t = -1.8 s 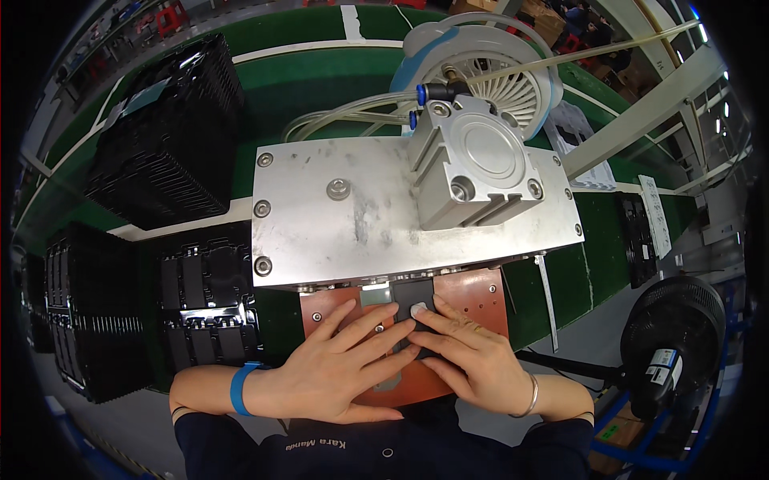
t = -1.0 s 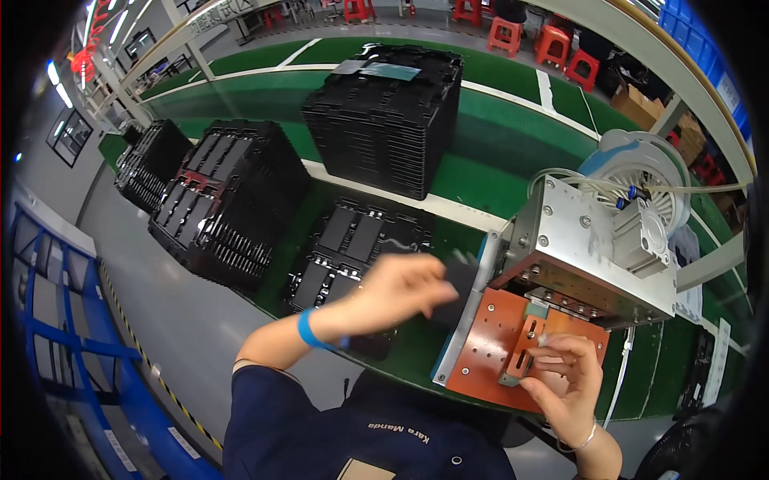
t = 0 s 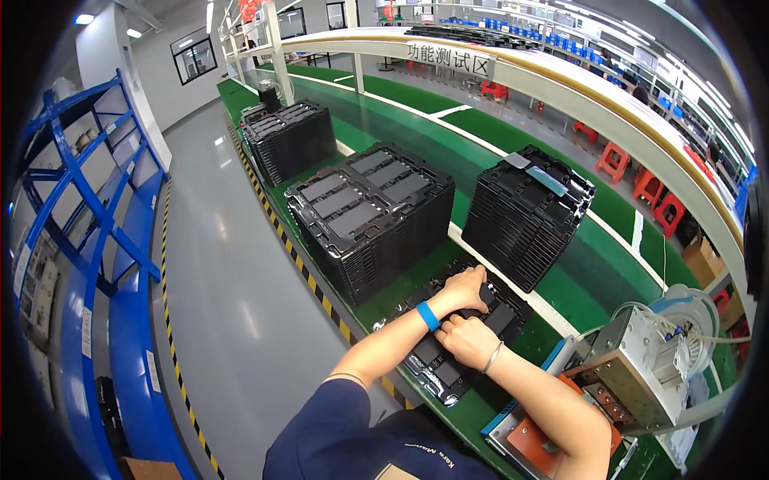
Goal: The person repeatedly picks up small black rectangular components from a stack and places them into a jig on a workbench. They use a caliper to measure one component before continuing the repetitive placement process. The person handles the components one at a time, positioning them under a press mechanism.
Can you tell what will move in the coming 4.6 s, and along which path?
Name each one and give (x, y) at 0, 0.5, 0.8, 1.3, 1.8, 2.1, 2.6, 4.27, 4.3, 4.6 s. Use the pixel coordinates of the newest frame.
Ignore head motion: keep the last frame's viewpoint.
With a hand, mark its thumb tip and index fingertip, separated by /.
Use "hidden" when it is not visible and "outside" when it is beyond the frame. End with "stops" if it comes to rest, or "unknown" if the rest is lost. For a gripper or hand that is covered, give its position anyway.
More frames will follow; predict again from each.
black rectangular battery cell: (433, 349) hidden hidden hidden (570, 452) (563, 449) (555, 452) (570, 431) (572, 430) (578, 431)
black rectangular battery cell: (484, 295) (487, 276) (485, 267) (489, 269) (497, 332) (505, 338) (514, 340) stops
left hand: (482, 312)/(478, 280) (490, 262)/(484, 264) (486, 255)/(483, 254) (490, 252)/(490, 254) (506, 315)/(498, 316) (513, 332)/(512, 318) outside/(540, 464) (521, 470)/(552, 444) (522, 469)/(553, 444) (546, 449)/(568, 432)
right hand: (446, 341)/(447, 338) (457, 333)/(455, 330) (457, 338)/(459, 336) (453, 343)/(455, 337) (578, 460)/(581, 440) (571, 461)/(578, 441) (568, 445)/(575, 429) (554, 465)/(571, 441) (559, 465)/(577, 439) (578, 446)/(596, 435)

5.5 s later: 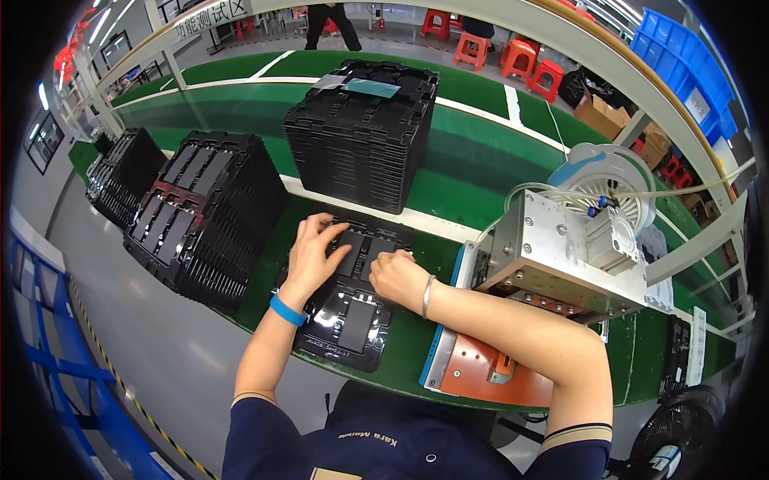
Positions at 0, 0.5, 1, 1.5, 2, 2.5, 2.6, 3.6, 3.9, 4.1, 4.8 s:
black rectangular battery cell: (400, 260) (511, 348) (525, 362) (521, 365) (522, 363) (524, 341) (524, 340) (526, 340) (534, 337) (535, 347) (323, 312)
left hand: (345, 250)/(345, 227) (343, 245)/(348, 225) (475, 424)/(507, 384) (470, 430)/(500, 393) (469, 430)/(502, 387) (477, 414)/(504, 369) (477, 414)/(504, 370) (483, 408)/(505, 370) (490, 397)/(512, 368) (504, 373)/(506, 347) (309, 312)/(294, 297)
right hand: (384, 279)/(386, 271) (523, 360)/(509, 334) (533, 356)/(531, 341) (528, 354)/(524, 332) (517, 397)/(527, 370) (515, 382)/(525, 358) (515, 382)/(525, 358) (515, 392)/(517, 361) (540, 360)/(551, 333) (532, 372)/(550, 352) (363, 326)/(363, 319)

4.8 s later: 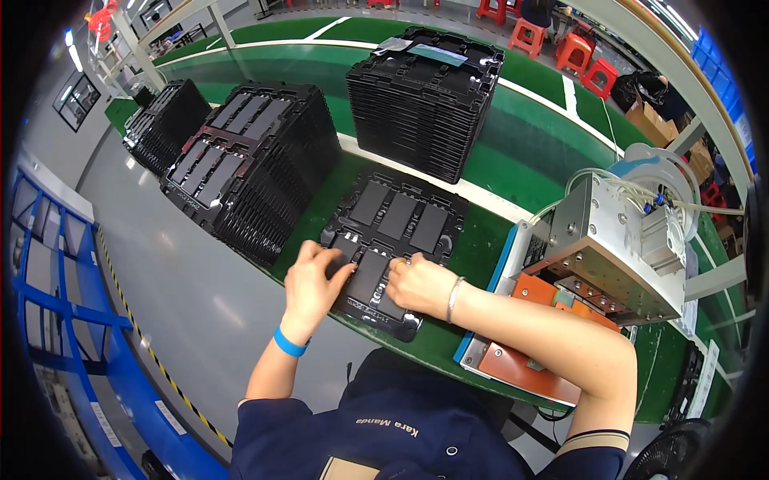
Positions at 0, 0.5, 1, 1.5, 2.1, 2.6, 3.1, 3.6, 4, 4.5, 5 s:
black rectangular battery cell: (395, 296) (394, 288) (572, 353) (561, 352) (555, 354) (560, 334) (560, 332) (567, 335) (370, 236) (338, 261) (338, 258)
black rectangular battery cell: (340, 257) (341, 247) (433, 255) (441, 254) (441, 254) (441, 254) (441, 254) (441, 254) (441, 254) (439, 250) (565, 333)
left hand: (351, 272)/(338, 254) (343, 259)/(323, 253) (432, 251)/(417, 256) (505, 410)/(543, 371) (499, 415)/(535, 378) (507, 401)/(543, 355) (509, 399)/(541, 357) (539, 364)/(557, 331) (369, 247)/(364, 217) (348, 273)/(345, 249) (362, 271)/(361, 237)
right hand: (405, 292)/(406, 285) (396, 285)/(402, 279) (580, 360)/(579, 340) (568, 346)/(570, 329) (561, 347)/(564, 322) (543, 375)/(558, 348) (546, 371)/(557, 346) (570, 354)/(585, 343) (494, 315)/(492, 293) (431, 256)/(434, 249) (566, 351)/(563, 325)

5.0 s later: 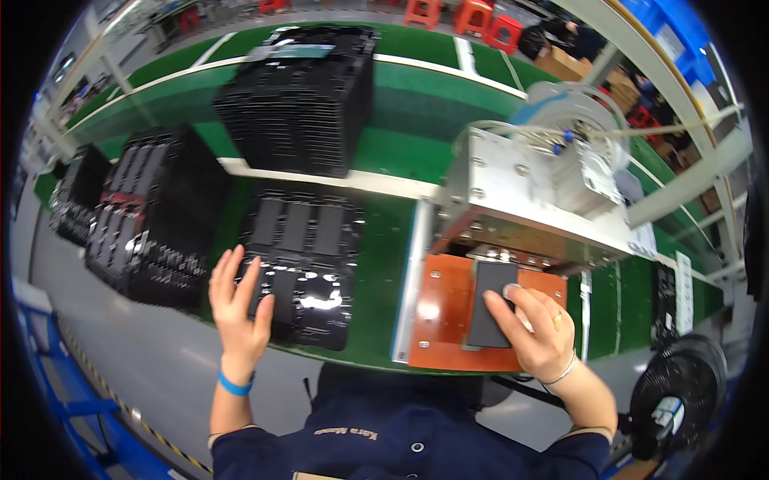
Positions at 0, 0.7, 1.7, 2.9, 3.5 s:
black rectangular battery cell: (491, 305) (497, 327) (496, 301) (503, 293) (313, 277)
left hand: (270, 296)/(258, 263) (460, 397)/(485, 345) (458, 384)/(483, 327) (467, 369)/(485, 329) (324, 293)/(322, 273)
right hand: (503, 320)/(487, 296) (504, 311)/(498, 293) (491, 347)/(499, 316) (523, 325)/(527, 287) (475, 371)/(502, 335)

